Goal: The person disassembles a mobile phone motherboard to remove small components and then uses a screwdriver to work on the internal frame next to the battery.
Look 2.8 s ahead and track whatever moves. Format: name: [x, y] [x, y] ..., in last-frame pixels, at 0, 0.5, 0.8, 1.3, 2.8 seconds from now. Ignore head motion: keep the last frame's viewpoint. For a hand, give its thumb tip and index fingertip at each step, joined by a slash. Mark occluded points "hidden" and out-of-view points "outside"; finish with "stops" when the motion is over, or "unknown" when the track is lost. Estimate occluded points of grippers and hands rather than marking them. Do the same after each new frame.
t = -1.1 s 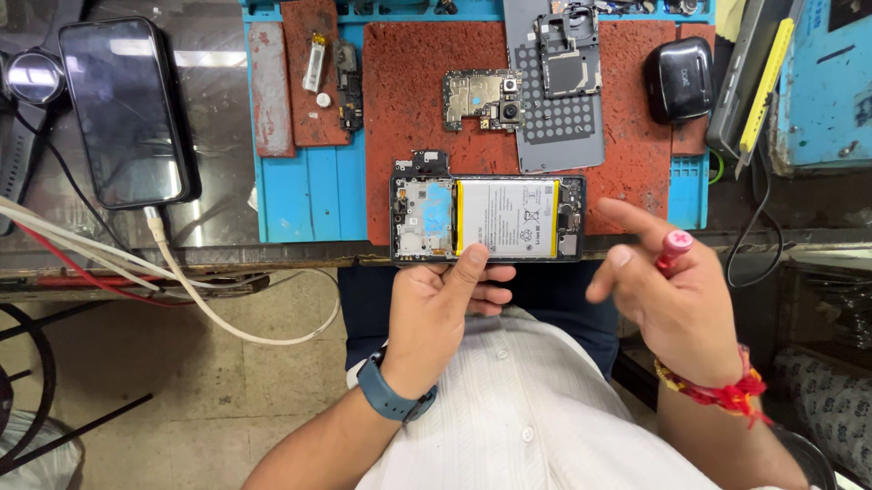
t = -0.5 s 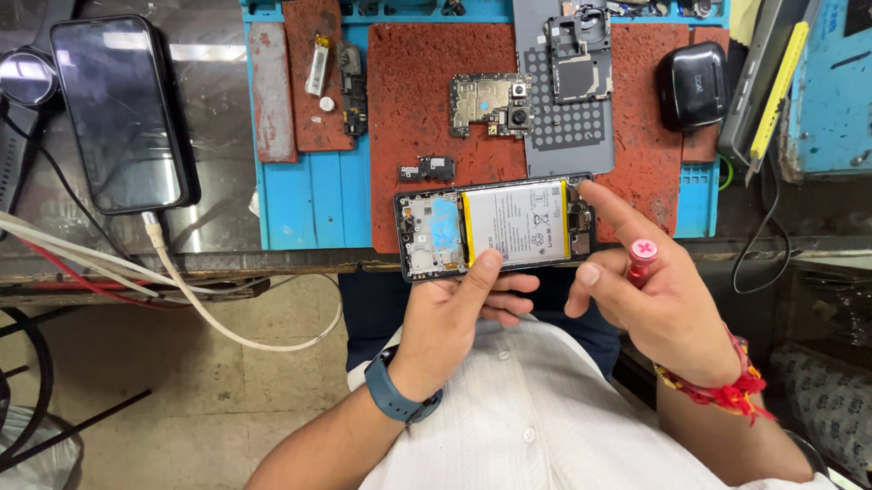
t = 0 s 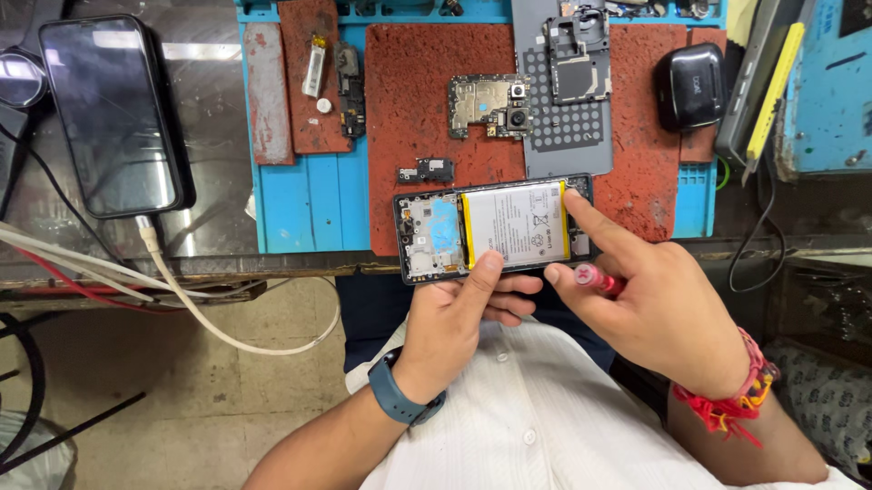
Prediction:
red precision screwdriver: [599, 280] [669, 280] [667, 290] [666, 279] [617, 291]
right hand: [553, 278]/[571, 187] [609, 281]/[591, 221] [625, 288]/[587, 223] [658, 281]/[590, 225] [583, 305]/[580, 222]

